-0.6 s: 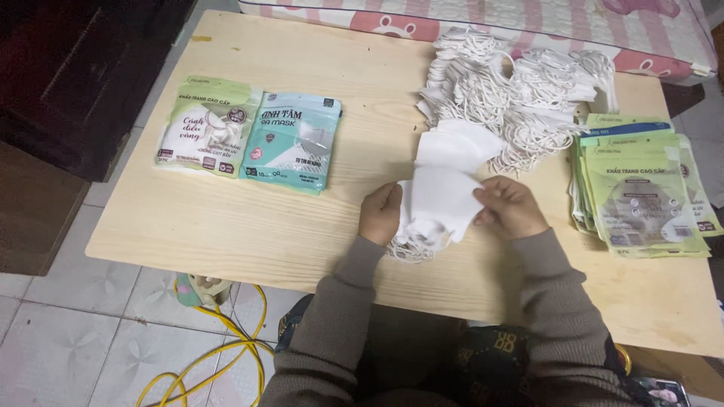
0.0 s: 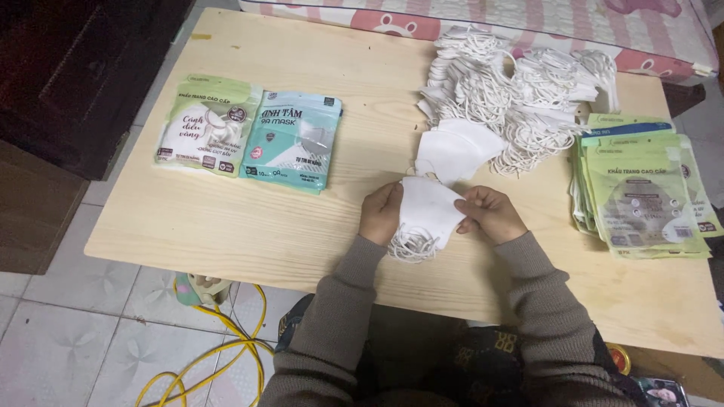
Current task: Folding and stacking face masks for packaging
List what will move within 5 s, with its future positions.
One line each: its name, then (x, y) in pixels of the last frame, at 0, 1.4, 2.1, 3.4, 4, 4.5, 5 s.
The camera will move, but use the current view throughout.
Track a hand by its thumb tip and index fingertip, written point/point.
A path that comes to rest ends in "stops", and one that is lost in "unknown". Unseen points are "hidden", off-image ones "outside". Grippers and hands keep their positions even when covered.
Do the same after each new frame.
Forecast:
white folded face mask: (459, 150) (473, 159) (431, 211) (430, 212) (430, 212) (430, 212) hidden
white folded face mask: hidden hidden (467, 147) (471, 152) (481, 165) (492, 159) (453, 194)
right hand: (458, 203)/(460, 204) (498, 158)/(502, 158) (449, 199)/(451, 200) (499, 151)/(502, 148) (515, 162)/(517, 155) (530, 156)/(536, 151) (483, 180)/(485, 175)

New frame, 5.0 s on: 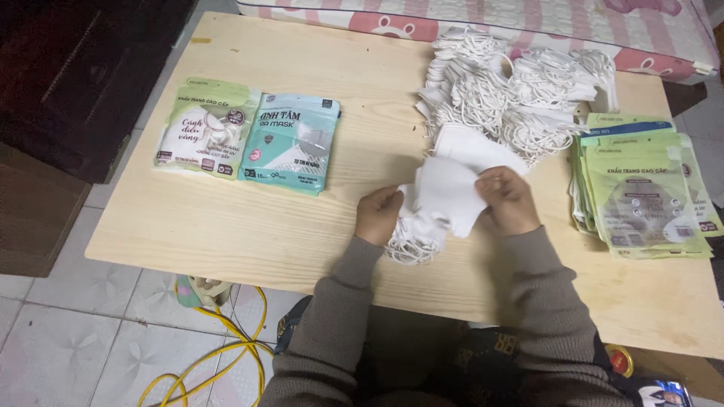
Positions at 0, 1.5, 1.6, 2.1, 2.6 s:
white folded face mask: (449, 196) (432, 210) stops
white folded face mask: (480, 151) (480, 151) (480, 151) (481, 167) (483, 164)
right hand: (479, 182)/(481, 176) (464, 193)/(464, 185) (457, 197)/(457, 189) (496, 185)/(507, 171) (508, 171)/(513, 167)

